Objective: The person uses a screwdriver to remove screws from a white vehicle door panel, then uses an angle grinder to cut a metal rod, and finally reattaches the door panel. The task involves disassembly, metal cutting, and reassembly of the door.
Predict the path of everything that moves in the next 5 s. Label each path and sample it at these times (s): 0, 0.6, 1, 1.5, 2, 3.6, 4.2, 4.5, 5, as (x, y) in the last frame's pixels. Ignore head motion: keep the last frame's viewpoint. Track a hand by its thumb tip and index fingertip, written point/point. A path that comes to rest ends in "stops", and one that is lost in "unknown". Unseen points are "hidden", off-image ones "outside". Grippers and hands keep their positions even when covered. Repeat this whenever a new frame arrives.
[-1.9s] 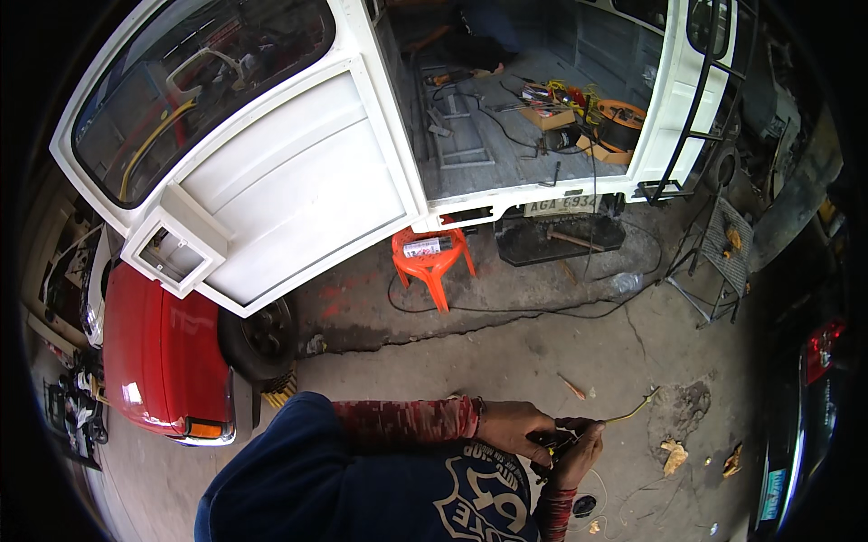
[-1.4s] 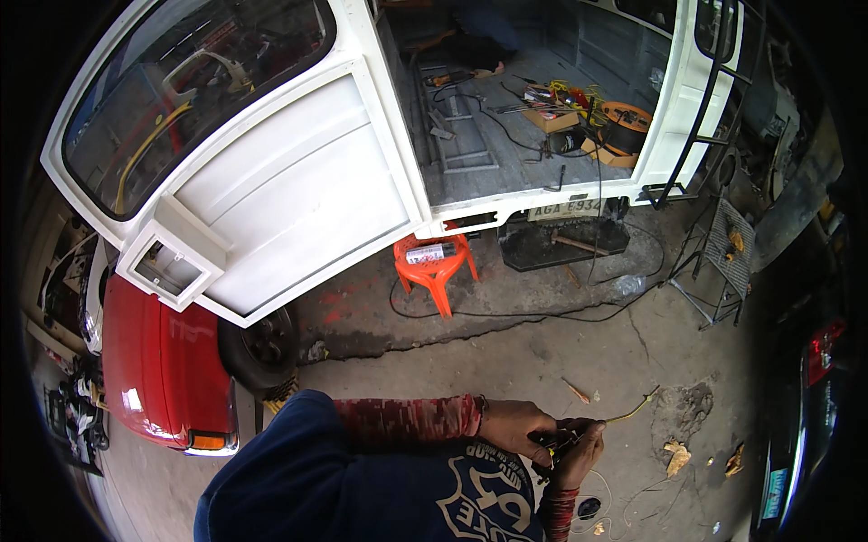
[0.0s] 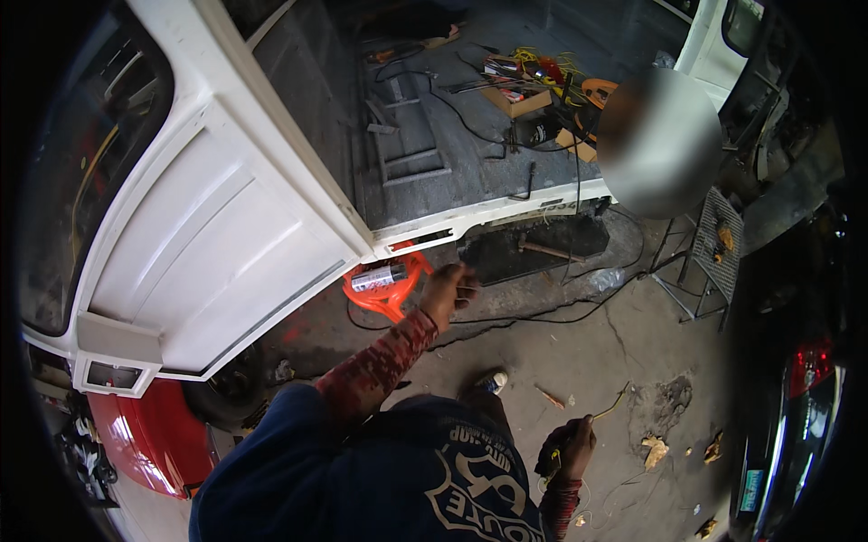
yellow angle grinder: (391, 54) (391, 54) (391, 54) (391, 54) (391, 54) (402, 67) (394, 110) (409, 112) (493, 143)
thin bent metal rod: (609, 408) (606, 291) (567, 202) (505, 106) (521, 106) (438, 83) (461, 90) (493, 101) (562, 132)
black and yellow tape measure: (549, 458) (578, 348) (542, 231) (506, 123) (514, 127) (445, 105) (456, 97) (478, 101) (540, 163)
left hand: (460, 262)/(471, 273) (456, 160)/(466, 167) (447, 113)/(447, 119) (484, 112)/(485, 112) (465, 106)/(474, 117) (422, 104)/(423, 107) (415, 93)/(400, 97) (423, 82)/(417, 89) (471, 85)/(483, 90)
right hand: (594, 415)/(568, 428) (594, 306)/(578, 331) (541, 210)/(538, 226) (507, 105)/(504, 112) (503, 121)/(499, 127) (426, 97)/(426, 105) (444, 98)/(440, 99) (474, 99)/(465, 105) (534, 142)/(529, 153)

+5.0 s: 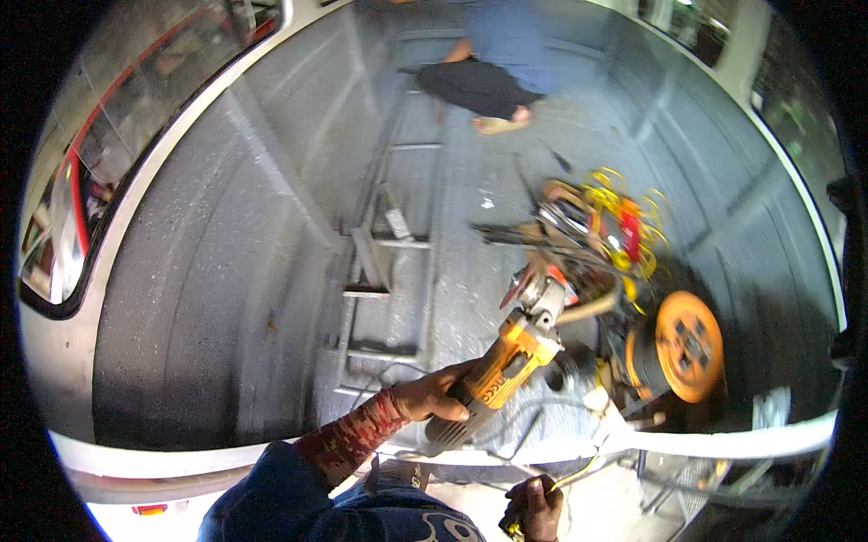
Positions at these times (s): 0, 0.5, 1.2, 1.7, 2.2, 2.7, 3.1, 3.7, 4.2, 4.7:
yellow angle grinder: (505, 359) outside outside (677, 536) (674, 529) (701, 529) (699, 530) (685, 525) (685, 514) (662, 491)
thin bent metal rod: (576, 473) outside outside outside outside outside outside outside outside (668, 534)
black and yellow tape measure: (514, 520) outside outside outside outside outside outside outside outside outside
left hand: (467, 420)/(501, 371) outside outside outside/(677, 540) (693, 528)/(682, 529) (702, 536)/(692, 536) (717, 524)/(707, 530) (717, 528)/(699, 540) (708, 538)/(698, 533) (689, 527)/(689, 511)
right hand: (531, 479)/(517, 484) outside outside outside outside outside outside outside outside (663, 541)/(659, 537)

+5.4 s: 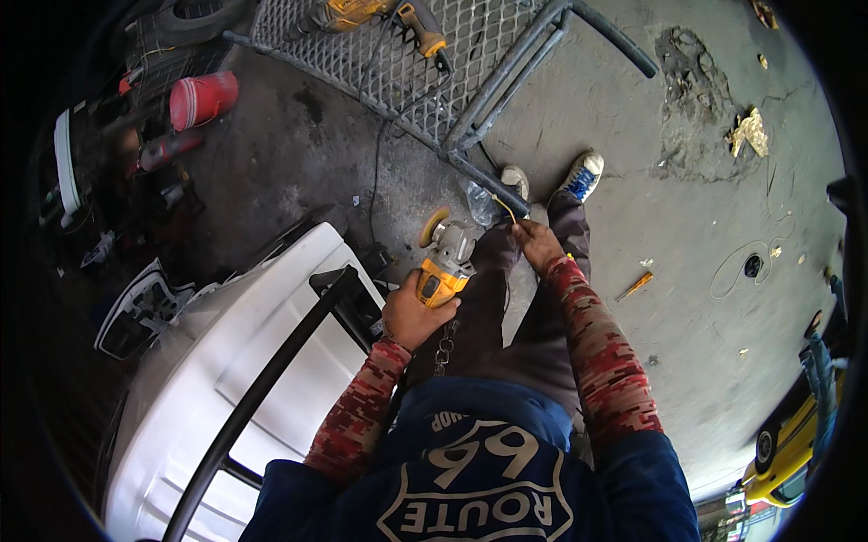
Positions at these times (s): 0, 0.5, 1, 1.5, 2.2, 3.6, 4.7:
yellow angle grinder: (442, 271) (465, 242) (459, 235) (457, 234) (457, 234) stops
thin bent metal rod: (507, 210) (503, 199) (499, 201) (495, 200) (489, 201) (487, 202) (484, 208)
black and yellow tape measure: (566, 259) (559, 242) (554, 239) (547, 241) (545, 243) stops
left hand: (457, 303)/(428, 275) (473, 269)/(448, 247) (462, 264)/(438, 243) (458, 262)/(437, 240) (458, 259)/(437, 234) (455, 257)/(437, 230) (459, 253)/(442, 222)
right hand: (511, 226)/(511, 225) (507, 216)/(511, 228) (503, 219)/(509, 230) (501, 215)/(503, 228) (496, 215)/(499, 226) (494, 216)/(495, 227) (490, 217)/(491, 227)

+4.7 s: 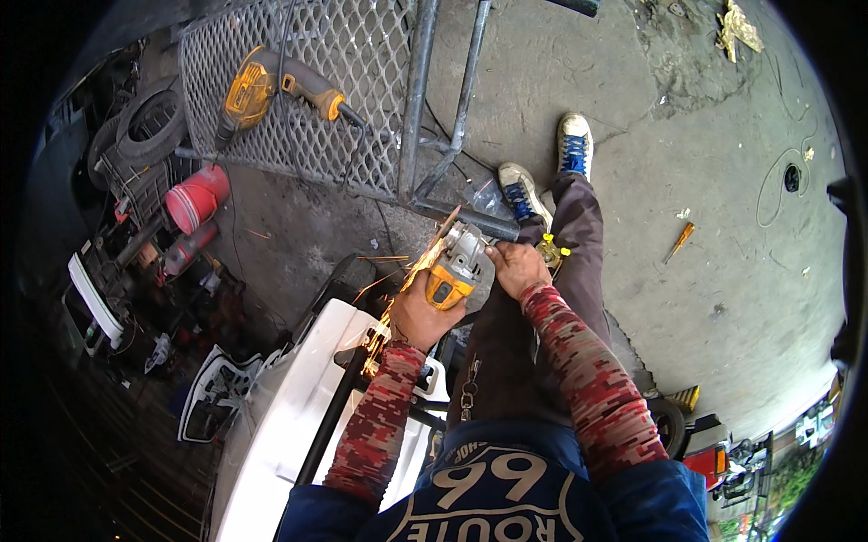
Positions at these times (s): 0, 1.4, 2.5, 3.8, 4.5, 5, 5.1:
left hand: (462, 301)/(436, 274) (451, 304)/(424, 291) (456, 305)/(430, 286) (459, 306)/(431, 276) stops

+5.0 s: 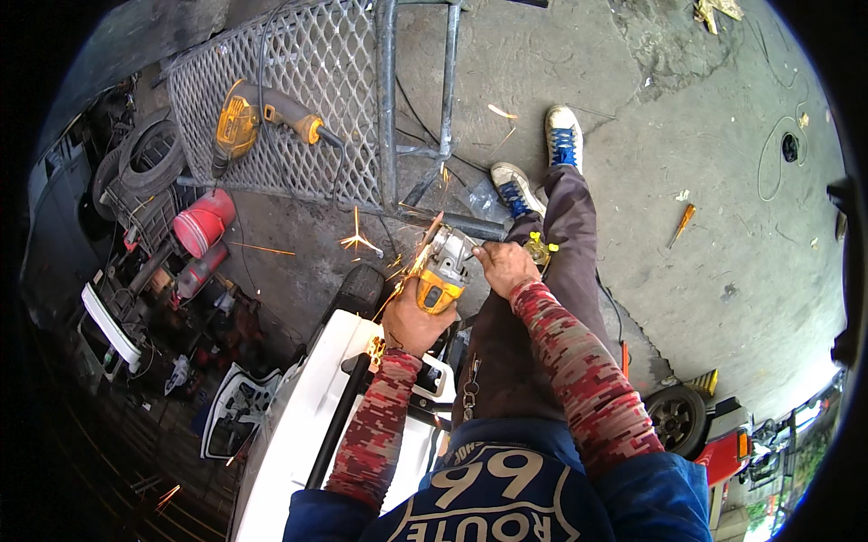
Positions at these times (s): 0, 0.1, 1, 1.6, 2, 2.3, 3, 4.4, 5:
yellow angle grinder: (439, 280) (440, 281) (442, 280) (442, 280) (443, 278) (443, 279) (443, 279) (378, 350) outside
thin bent metal rod: (465, 238) (465, 237) (465, 238) (464, 235) (466, 237) (468, 238) (468, 238) (506, 256) hidden
black and yellow tape measure: (538, 251) (538, 251) (537, 251) (538, 250) (539, 251) (540, 250) (538, 251) (579, 260) outside
left hand: (454, 304)/(426, 280) (454, 304)/(427, 281) (455, 303)/(427, 280) (453, 304)/(425, 285) (454, 302)/(425, 282) (456, 301)/(425, 282) (455, 304)/(424, 284) (405, 401)/(390, 355) outside
right hand: (475, 251)/(483, 255) (475, 250)/(484, 255) (474, 249)/(484, 257) (475, 248)/(484, 253) (475, 247)/(485, 254) (476, 248)/(487, 256) (474, 248)/(486, 254) (526, 280)/(538, 289) outside

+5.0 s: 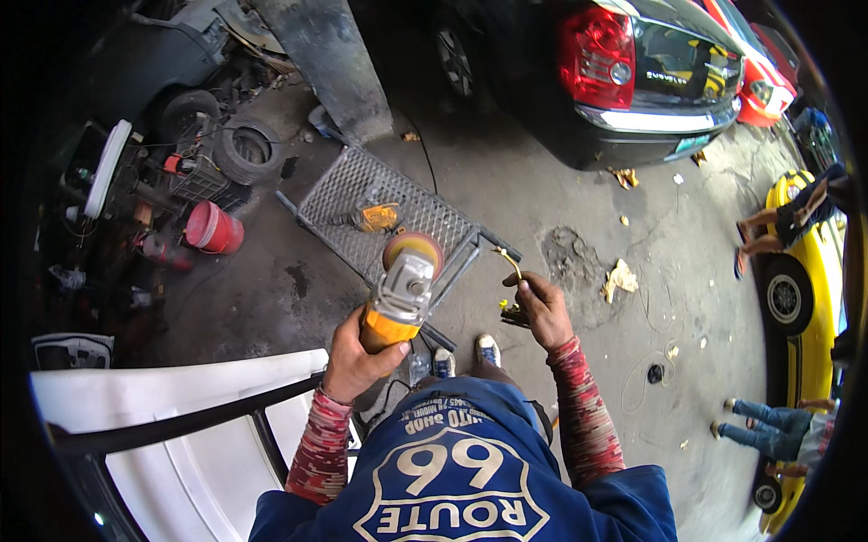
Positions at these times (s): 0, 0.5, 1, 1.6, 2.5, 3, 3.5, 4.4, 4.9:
yellow angle grinder: (397, 309) (405, 340) (407, 341) (410, 324) (404, 327) (404, 323) (404, 321) (388, 337) (394, 341)
thin bent metal rod: (513, 264) (519, 263) (489, 253) (479, 243) (472, 246) (470, 245) (470, 244) (459, 247) (461, 264)
black and yellow tape measure: (514, 313) (533, 303) (535, 232) (535, 204) (530, 200) (520, 203) (508, 205) (497, 260) (484, 227)
left hand: (405, 348)/(392, 312) (426, 387)/(406, 333) (435, 383)/(403, 333) (432, 365)/(404, 324) (423, 369)/(400, 324) (415, 369)/(403, 323) (418, 368)/(404, 323) (409, 380)/(385, 332) (408, 384)/(391, 336)
right hand: (519, 286)/(510, 289) (527, 270)/(520, 270) (504, 254)/(499, 252) (497, 240)/(493, 235) (494, 246)/(488, 238) (488, 242)/(484, 238) (483, 242)/(478, 236) (474, 245)/(470, 249) (476, 256)/(470, 257)

